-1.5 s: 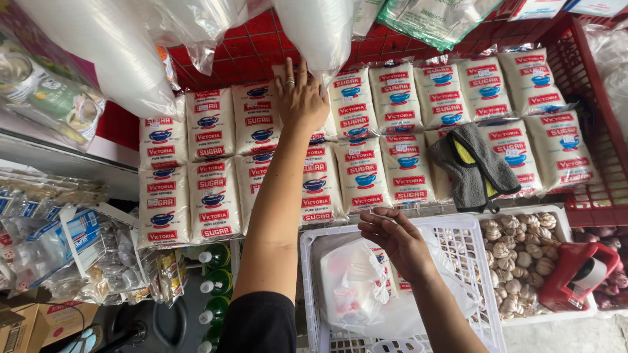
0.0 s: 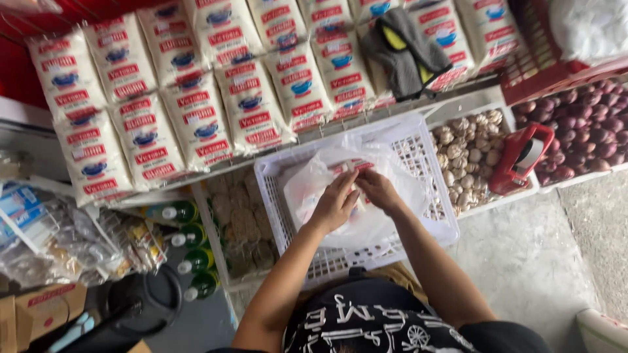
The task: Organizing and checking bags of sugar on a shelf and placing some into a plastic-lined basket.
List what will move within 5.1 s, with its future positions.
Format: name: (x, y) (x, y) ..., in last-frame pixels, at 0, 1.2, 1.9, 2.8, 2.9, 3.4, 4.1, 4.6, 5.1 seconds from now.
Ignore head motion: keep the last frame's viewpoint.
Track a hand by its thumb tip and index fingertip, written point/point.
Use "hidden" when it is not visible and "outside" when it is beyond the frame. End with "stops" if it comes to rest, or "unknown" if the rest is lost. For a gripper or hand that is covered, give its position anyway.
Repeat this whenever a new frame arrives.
gray and yellow cloth: (404, 54) (404, 54) (404, 54) (404, 54) (404, 54) (381, 59) (364, 94) (338, 144) (341, 213)
Victoria sugar bag: (314, 201) (314, 201) (306, 200) (438, 300) (437, 294) (358, 293) (359, 236) (362, 214) (366, 265)
white plastic bag: (353, 194) (348, 192) (338, 195) (356, 225) stops
left hand: (356, 190)/(355, 167) (316, 214)/(308, 215) (319, 210)/(314, 210) (337, 167)/(377, 143) (343, 168)/(384, 143) (308, 177)/(340, 145) (300, 170)/(317, 142) (309, 165)/(323, 143) (290, 176)/(329, 155)
right hand: (358, 180)/(355, 175) (311, 187)/(307, 181) (322, 207)/(326, 199) (410, 205)/(401, 186) (409, 187)/(392, 165) (383, 67)/(389, 28) (376, 93)/(362, 67) (354, 164)/(335, 138) (369, 258)/(350, 256)

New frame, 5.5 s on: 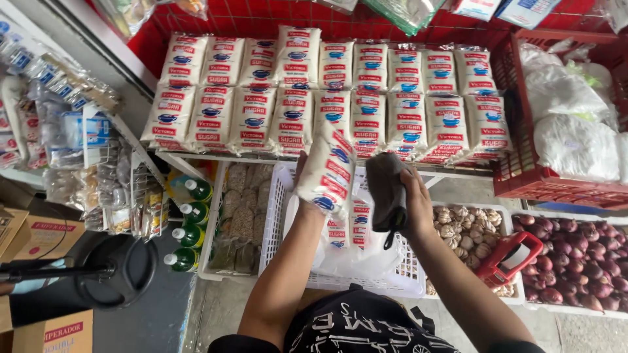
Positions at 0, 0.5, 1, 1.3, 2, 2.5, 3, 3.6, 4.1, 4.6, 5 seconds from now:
gray and yellow cloth: (386, 191) (359, 231) (349, 239) (355, 236) (378, 173) (372, 174) (355, 173) (352, 128) (386, 87) (378, 98) (378, 98)
Victoria sugar bag: (328, 173) (359, 182) (340, 191) (343, 186) (342, 180) (353, 184) (338, 162) (307, 162) (301, 159) (337, 189) (347, 208)
left hand: (322, 132)/(333, 141) (311, 151)/(321, 130) (304, 187)/(326, 172) (308, 184)/(329, 170) (314, 180)/(328, 164) (331, 173)/(340, 150) (312, 167)/(332, 156) (276, 159)/(294, 140) (271, 154)/(291, 135) (305, 182)/(321, 167) (315, 185)/(335, 170)
right hand: (406, 173)/(394, 161) (372, 175)/(350, 165) (361, 178)/(340, 176) (367, 174)/(345, 172) (387, 158)/(379, 140) (375, 161)/(370, 140) (329, 199)/(317, 181) (361, 135)/(350, 129) (344, 100)/(340, 72) (350, 184)/(328, 195) (368, 209)/(327, 205)

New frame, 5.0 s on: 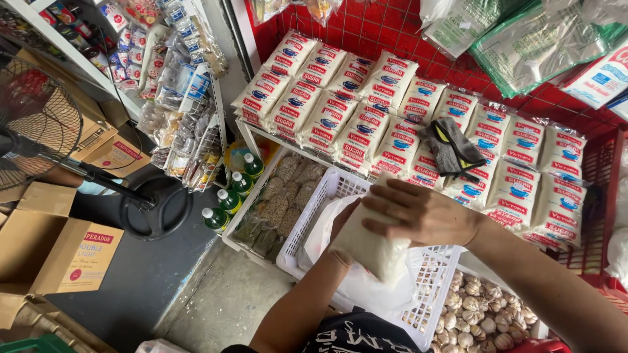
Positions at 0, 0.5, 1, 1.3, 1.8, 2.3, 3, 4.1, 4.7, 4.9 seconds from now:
Victoria sugar bag: (378, 233) (385, 219) (376, 244) (372, 243) (360, 230) (324, 203) (327, 120) (364, 84) (363, 80) (366, 79)
left hand: (355, 201)/(380, 195) (358, 211)/(367, 216) (367, 235)/(358, 226) (373, 236)/(360, 226) (364, 227)/(355, 210) (320, 196)/(324, 187) (321, 113)/(323, 105) (365, 75)/(366, 60) (370, 74)/(373, 53) (382, 68)/(384, 47)
right hand: (399, 243)/(365, 220) (388, 218)/(378, 206) (384, 229)/(369, 235) (387, 249)/(379, 246) (379, 228)/(365, 221) (328, 198)/(331, 194) (367, 134)/(377, 121) (364, 126)/(377, 102) (370, 119)/(386, 93) (404, 85)/(412, 63)

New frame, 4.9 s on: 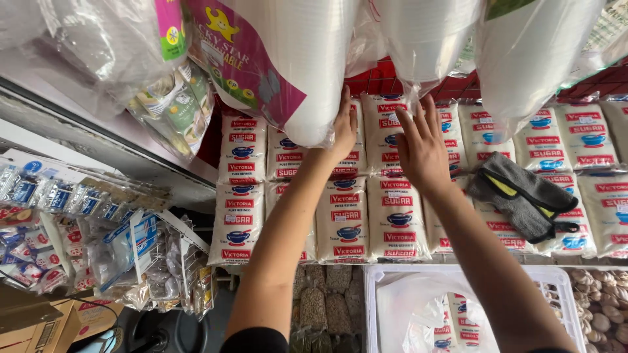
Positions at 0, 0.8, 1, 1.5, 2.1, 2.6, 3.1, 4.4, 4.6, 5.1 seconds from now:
gray and yellow cloth: (521, 196) (521, 196) (521, 196) (521, 196) (521, 196) (521, 196) (521, 196) (521, 196) (521, 196) (492, 164)
Victoria sugar bag: (341, 135) (347, 138) (348, 137) (334, 123) stops
Victoria sugar bag: (440, 326) (440, 326) (440, 326) (440, 326) (440, 326) (440, 326) (440, 326) (477, 323) (419, 295) (394, 311)
white plastic bag: (442, 316) (442, 316) (442, 316) (442, 316) (442, 316) (442, 316) (442, 316) outside outside outside
left hand: (353, 113)/(342, 84) (351, 124)/(344, 94) (351, 124)/(343, 95) (354, 122)/(344, 93) (462, 283)/(482, 266) (390, 313)/(388, 294) (388, 312)/(387, 304) (403, 282)/(406, 274) (421, 290)/(427, 275) (370, 310)/(409, 269)
right hand: (400, 136)/(400, 107) (369, 126)/(372, 99) (369, 125)/(373, 98) (378, 126)/(381, 98) (477, 292)/(470, 279) (436, 312)/(430, 303) (388, 292)/(400, 281) outside (496, 326)/(496, 292) (480, 190)/(483, 142)

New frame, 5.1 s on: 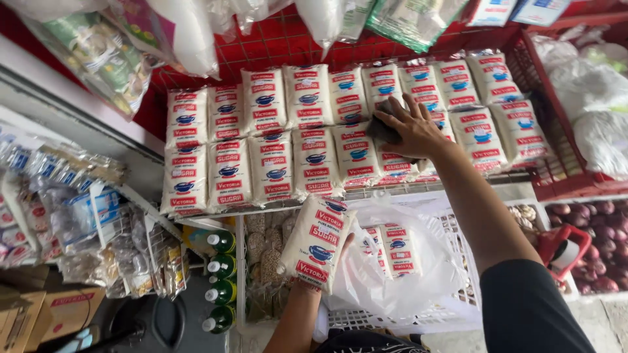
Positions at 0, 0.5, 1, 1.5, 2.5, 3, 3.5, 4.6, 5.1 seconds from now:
gray and yellow cloth: (391, 126) (332, 212) (308, 220) (325, 263) (368, 280) (363, 221) (319, 228) (389, 133) (389, 133)
Victoria sugar bag: (319, 240) (302, 240) (300, 254) (291, 214) (337, 243) (334, 242) (330, 216) (311, 224) (336, 244)
left hand: (294, 233)/(325, 204) (264, 256)/(295, 188) (284, 226)/(299, 207) (277, 217)/(310, 203) (285, 221)/(316, 209) (299, 225)/(337, 220) (297, 213)/(321, 203) (271, 218)/(303, 194) (263, 241)/(290, 194)
right hand: (383, 146)/(377, 108) (329, 217)/(323, 188) (280, 244)/(270, 223) (320, 284)/(306, 272) (366, 241)/(347, 224) (353, 233)/(350, 205) (313, 256)/(299, 236) (312, 212)/(305, 186) (362, 231)/(320, 214)

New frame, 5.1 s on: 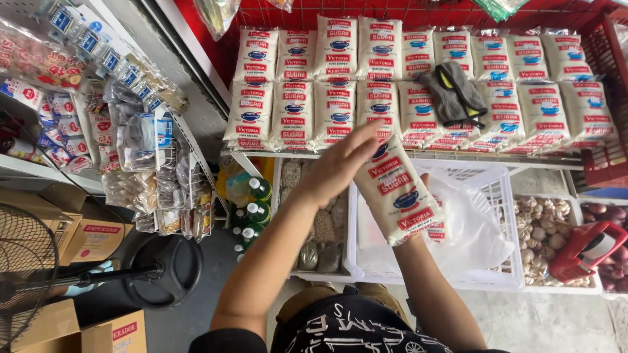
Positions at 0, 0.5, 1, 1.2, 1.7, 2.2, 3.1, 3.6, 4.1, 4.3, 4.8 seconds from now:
Victoria sugar bag: (394, 186) (381, 198) (362, 166) (345, 142) (310, 99) (291, 61) (298, 59) (295, 48) stops
left hand: (370, 137)/(382, 114) (351, 143)/(363, 152) (341, 173)/(347, 156) (326, 154)/(327, 136) (298, 102)/(296, 96) (278, 62)/(267, 61) (285, 56)/(279, 53) (309, 35)/(301, 19) (311, 41)/(305, 28) (311, 40)/(307, 33) (321, 46)/(311, 24)
right hand: (429, 171)/(389, 151) (429, 193)/(391, 159) (400, 159)/(381, 125) (386, 125)/(374, 97) (343, 71)/(343, 52) (336, 49)/(341, 30) (333, 45)/(338, 37) (333, 46)/(337, 35) (330, 41)/(324, 27) (330, 42)/(324, 25) (320, 43)/(315, 19)

